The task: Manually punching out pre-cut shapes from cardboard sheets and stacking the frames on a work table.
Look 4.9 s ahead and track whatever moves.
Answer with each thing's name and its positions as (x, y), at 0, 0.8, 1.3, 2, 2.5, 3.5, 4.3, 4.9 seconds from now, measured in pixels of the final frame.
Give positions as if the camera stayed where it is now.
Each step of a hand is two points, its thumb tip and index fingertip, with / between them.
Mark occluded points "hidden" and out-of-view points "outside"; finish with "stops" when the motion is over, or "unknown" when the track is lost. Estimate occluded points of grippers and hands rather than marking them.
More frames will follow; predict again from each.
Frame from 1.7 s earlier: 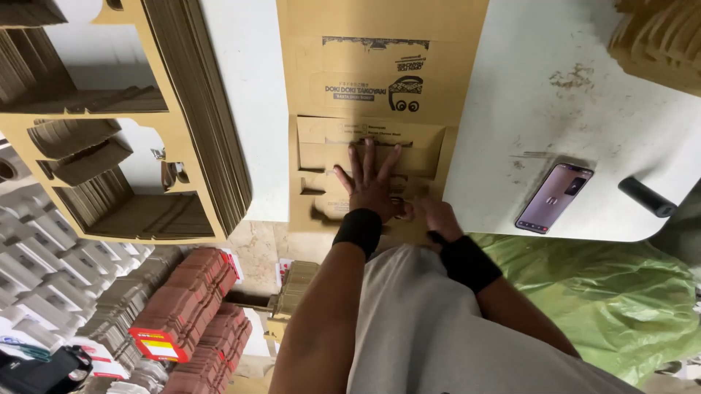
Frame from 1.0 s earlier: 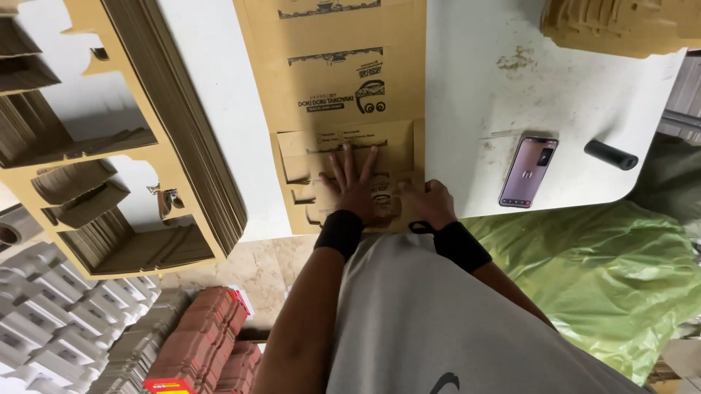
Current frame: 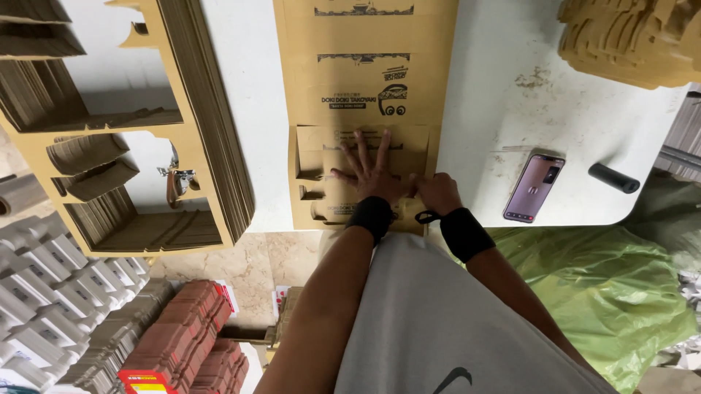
batch of die-cut brown cardboard sheets: (365, 113) (367, 113) (364, 116) (369, 113) (367, 108) (373, 104) stops
left hand: (413, 189)/(386, 129) (409, 184)/(386, 132) (406, 185)/(382, 133) (408, 187)/(385, 128) (391, 164)/(365, 122) (430, 137)/(369, 84) (430, 128)/(369, 85) (421, 129)/(371, 85)
right hand: (416, 179)/(421, 195) (408, 171)/(408, 195) (417, 161)/(410, 183) (428, 156)/(434, 166) (424, 128)/(437, 129) (425, 99)/(436, 122) (423, 102)/(442, 126) (426, 107)/(438, 129)

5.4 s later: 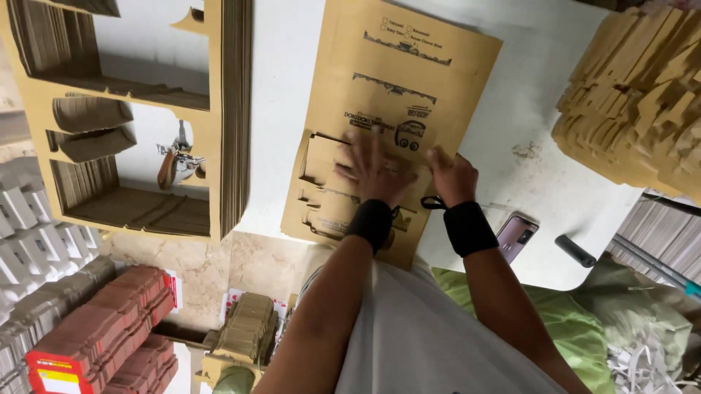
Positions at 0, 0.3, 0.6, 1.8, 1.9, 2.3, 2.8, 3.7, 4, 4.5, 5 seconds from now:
batch of die-cut brown cardboard sheets: (386, 131) (386, 134) (383, 134) (382, 120) (385, 118) (384, 115) (366, 111) (366, 108) (370, 109) (371, 124) (365, 127)
bunch of printed cardboard box blanks: (359, 192) (359, 192) (359, 192) (359, 192) (359, 192) (359, 192) (359, 192) (358, 205) (359, 206) (361, 201) (440, 340)
left hand: (405, 162)/(372, 122) (407, 166)/(337, 128) (388, 164)/(338, 129) (376, 236)/(364, 204) (368, 257)/(363, 229) (360, 250)/(361, 231) (346, 250)/(348, 238) (361, 257)/(360, 226) (361, 263)/(358, 229) (364, 235)/(364, 211) (365, 274)/(371, 242)
right hand: (433, 148)/(439, 167) (429, 152)/(432, 161) (430, 147)/(436, 152) (412, 223)/(427, 207) (405, 231)/(419, 216) (410, 238)/(421, 223) (399, 252)/(399, 250) (359, 215)/(363, 225) (365, 219)/(368, 231) (368, 213)/(373, 213) (439, 351)/(450, 353)

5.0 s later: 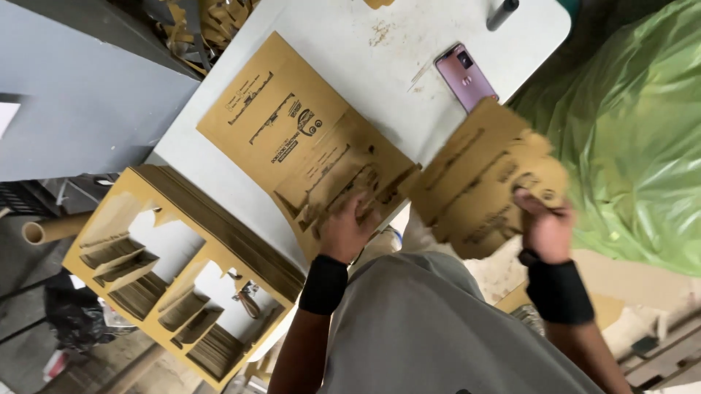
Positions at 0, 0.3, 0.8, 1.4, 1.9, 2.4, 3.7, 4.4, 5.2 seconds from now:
bunch of printed cardboard box blanks: (487, 181) (539, 145) (506, 115) (593, 278) (694, 318) (649, 205) outside outside outside
left hand: (379, 211)/(364, 193) (398, 161)/(388, 136) (431, 162)/(418, 138) (514, 286)/(457, 244) (585, 300)/(572, 281) (560, 220)/(542, 244) (462, 215)/(459, 212) (386, 232)/(376, 224) (372, 233)/(370, 219)
right hand: (517, 191)/(528, 181) (593, 151)/(596, 138) (526, 63)/(506, 36) (555, 154)/(518, 137) (638, 173)/(595, 152) (681, 122)/(605, 134) outside (488, 51)/(489, 64) (525, 232)/(527, 237)

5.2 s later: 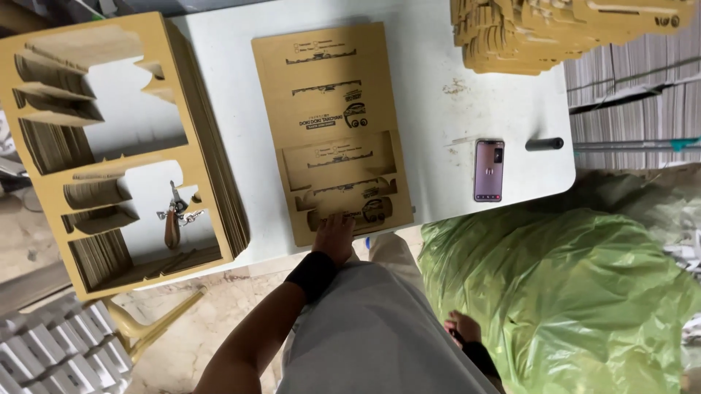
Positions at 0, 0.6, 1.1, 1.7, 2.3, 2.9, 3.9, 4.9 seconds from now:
batch of die-cut brown cardboard sheets: (332, 137) (350, 133) (370, 61) (392, 92) (463, 141) (376, 197) (337, 186) (337, 183)
left hand: (344, 237)/(350, 225) (359, 216)/(353, 211) (351, 76)/(363, 70) (526, 9)/outside unknown
right hand: (451, 311)/(450, 315) (416, 313)/(410, 307) (418, 272)/(415, 272) (414, 243)/(434, 220) (436, 229)/(433, 214) (474, 259)/(477, 252) (397, 225)/(398, 222) (464, 265)/(482, 246)

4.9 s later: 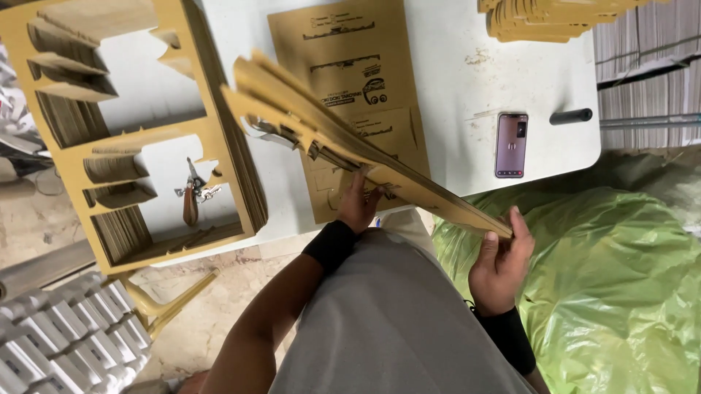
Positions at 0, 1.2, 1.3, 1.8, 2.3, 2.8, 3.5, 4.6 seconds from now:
batch of die-cut brown cardboard sheets: (356, 153) (377, 140) (378, 140) (380, 128) (373, 150) (358, 115) (354, 132) (354, 133)
left hand: (383, 183)/(374, 166) (392, 175)/(380, 158) (393, 174)/(380, 157) (394, 160)/(386, 148) (349, 140)/(341, 106) (356, 105)/(342, 73) (309, 208)/(299, 200) (319, 213)/(311, 214)
right hand: (493, 234)/(515, 214) (484, 221)/(497, 212) (482, 222)/(496, 216) (486, 206)/(503, 199) (479, 192)/(465, 202) (465, 171)/(451, 173) (410, 188)/(420, 186) (431, 188)/(442, 187)

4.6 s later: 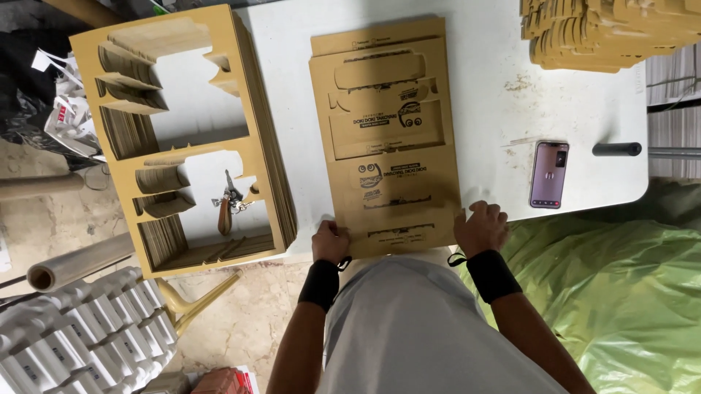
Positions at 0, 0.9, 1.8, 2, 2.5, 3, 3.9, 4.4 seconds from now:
batch of die-cut brown cardboard sheets: (386, 153) (386, 145) (378, 146) (379, 149) (379, 150) (386, 147) (385, 135) (387, 142)
left hand: (346, 230)/(338, 230) (346, 236)/(336, 236) (347, 244)/(336, 243) (348, 245)/(337, 245) (351, 245)/(338, 248) (359, 245)/(344, 242) (367, 243)/(360, 254) (367, 236)/(366, 244)
right hand: (461, 214)/(472, 213) (350, 235)/(367, 241) (341, 234)/(365, 233) (342, 234)/(367, 231) (351, 239)/(366, 235) (341, 235)/(364, 242) (387, 224)/(402, 238) (387, 239)/(408, 244)

